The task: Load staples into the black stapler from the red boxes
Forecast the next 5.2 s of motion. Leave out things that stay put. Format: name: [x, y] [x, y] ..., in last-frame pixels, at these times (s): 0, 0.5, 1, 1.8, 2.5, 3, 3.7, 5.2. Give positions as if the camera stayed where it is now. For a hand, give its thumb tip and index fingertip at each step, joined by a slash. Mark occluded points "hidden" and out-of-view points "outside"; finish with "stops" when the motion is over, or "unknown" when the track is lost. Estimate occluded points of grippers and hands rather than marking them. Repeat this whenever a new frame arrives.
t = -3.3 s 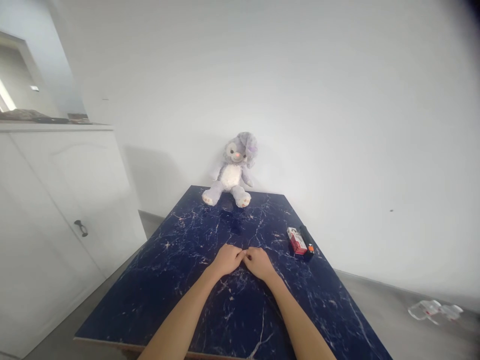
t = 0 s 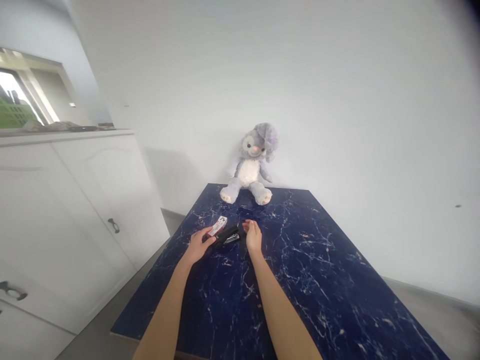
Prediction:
left hand: [213, 238]/[212, 228] [213, 237]/[217, 231] [213, 236]/[218, 232] [212, 236]/[215, 230] [220, 244]/[217, 238] [220, 243]/[217, 239] [227, 243]/[230, 232] [206, 222]/[207, 221]
right hand: [252, 222]/[245, 222] [243, 233]/[237, 225] [237, 240]/[236, 234] [237, 242]/[238, 236] [238, 243]/[241, 243] [242, 242]/[243, 242] [245, 246]/[246, 245] [243, 242]/[243, 236]

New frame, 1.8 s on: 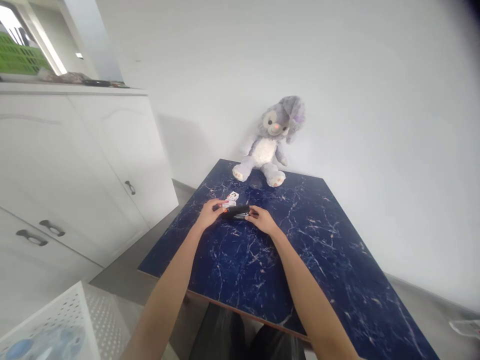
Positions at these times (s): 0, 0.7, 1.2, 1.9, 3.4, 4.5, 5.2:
black stapler with orange button: [238, 212] [246, 211] [248, 211] [255, 211] [242, 211] hidden [263, 204]
small red and white staple box: hidden hidden hidden hidden [220, 197] [253, 209] [250, 212]
left hand: [224, 208]/[226, 204] [230, 216]/[228, 211] [230, 216]/[227, 211] [237, 217]/[241, 207] [219, 195]/[219, 195] [248, 214]/[250, 203] [244, 212]/[246, 208]
right hand: [247, 217]/[247, 212] [247, 218]/[250, 218] [251, 217]/[252, 217] [254, 221]/[254, 221] [253, 218]/[253, 213] [260, 212]/[257, 212] [269, 211]/[268, 211]

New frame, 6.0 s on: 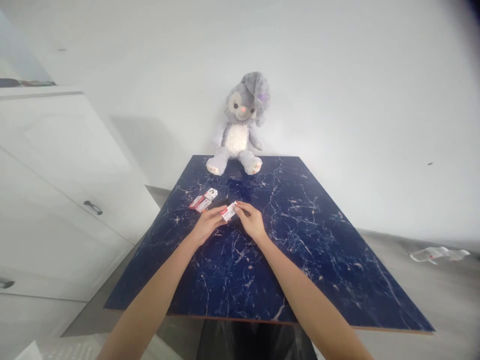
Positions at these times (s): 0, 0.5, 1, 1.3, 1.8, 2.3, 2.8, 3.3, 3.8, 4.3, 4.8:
small red and white staple box: [229, 212] [232, 214] [220, 209] [186, 203] hidden hidden hidden hidden hidden hidden [204, 218]
left hand: [225, 214]/[227, 207] [230, 222]/[232, 208] [214, 209]/[215, 202] [179, 199]/[190, 198] [210, 219]/[212, 203] [212, 219]/[213, 201] [213, 219]/[214, 202] [211, 220]/[211, 213] [210, 219]/[208, 215] [206, 224]/[201, 209] [201, 228]/[200, 221]
right hand: [238, 208]/[235, 206] [238, 208]/[237, 205] [235, 211]/[232, 208] [238, 212]/[239, 202] [234, 216]/[242, 197] [231, 223]/[233, 198] [234, 217]/[238, 197] [232, 220]/[235, 198] [232, 226]/[231, 200] [235, 216]/[238, 197] [236, 213]/[239, 197]

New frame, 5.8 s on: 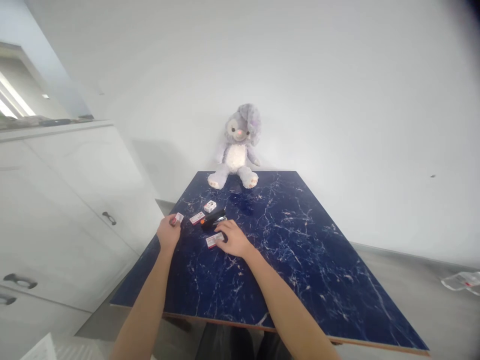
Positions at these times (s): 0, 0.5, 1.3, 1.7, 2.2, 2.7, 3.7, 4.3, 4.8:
black stapler with orange button: [214, 220] [214, 220] [236, 241] [243, 237] [243, 240] [242, 238] [250, 240] [247, 237] [246, 236]
small red and white staple box: [215, 240] [222, 232] [238, 254] stops
small red and white staple box: [177, 219] [210, 265] stops
red and white carton with picture: [206, 209] [208, 209] [237, 228] stops
left hand: [178, 220]/[176, 215] [201, 212]/[202, 207] [231, 224]/[235, 226] [232, 224]/[237, 224] [230, 232]/[234, 229] [230, 231]/[231, 230] [235, 238]/[235, 231] stops
right hand: [218, 239]/[216, 231] [231, 232]/[228, 229] [242, 243]/[242, 234] [248, 242]/[249, 236] [253, 244]/[257, 241] [249, 245]/[256, 241] [263, 248]/[269, 246] [263, 241]/[263, 237] [263, 242]/[261, 230]

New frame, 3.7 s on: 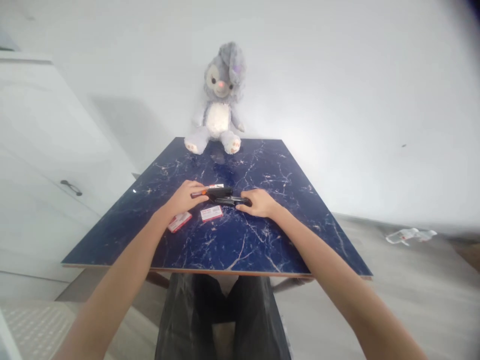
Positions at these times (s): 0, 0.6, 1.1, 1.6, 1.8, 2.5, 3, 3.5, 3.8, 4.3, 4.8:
black stapler with orange button: [223, 196] [219, 193] [219, 192] [219, 194] [218, 194] [216, 196] [212, 190] [212, 187] [210, 187] stops
left hand: [207, 196]/[209, 190] [209, 198]/[212, 190] [208, 198]/[209, 188] [210, 201]/[211, 186] [210, 203]/[212, 192] [208, 205]/[209, 195] [206, 198]/[206, 187] [208, 198]/[207, 180] [211, 203]/[207, 176] [213, 204]/[209, 177] [209, 200]/[210, 185]
right hand: [237, 206]/[244, 203] [238, 199]/[238, 196] [237, 200]/[237, 188] [239, 200]/[240, 197] [238, 199]/[240, 198] [237, 198]/[242, 201] [236, 195]/[236, 192] [238, 191]/[241, 193] [234, 194]/[235, 193] [232, 196]/[231, 194] [233, 192]/[234, 186]

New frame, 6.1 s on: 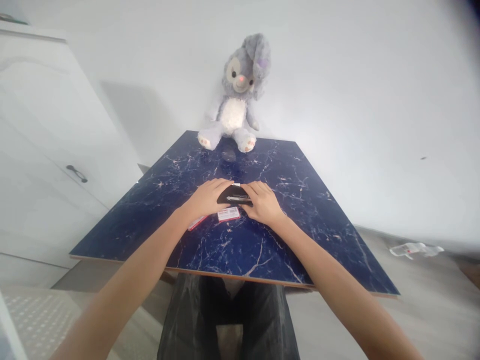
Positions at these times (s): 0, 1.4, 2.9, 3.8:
small red and white staple box: [229, 214] [229, 214] [228, 215] [240, 190]
left hand: [232, 202]/[235, 185] [235, 202]/[237, 189] [220, 183]/[222, 182] [232, 189]/[232, 181]
right hand: [243, 201]/[240, 187] [242, 202]/[242, 187] [237, 223]/[233, 210] [252, 192]/[244, 191]

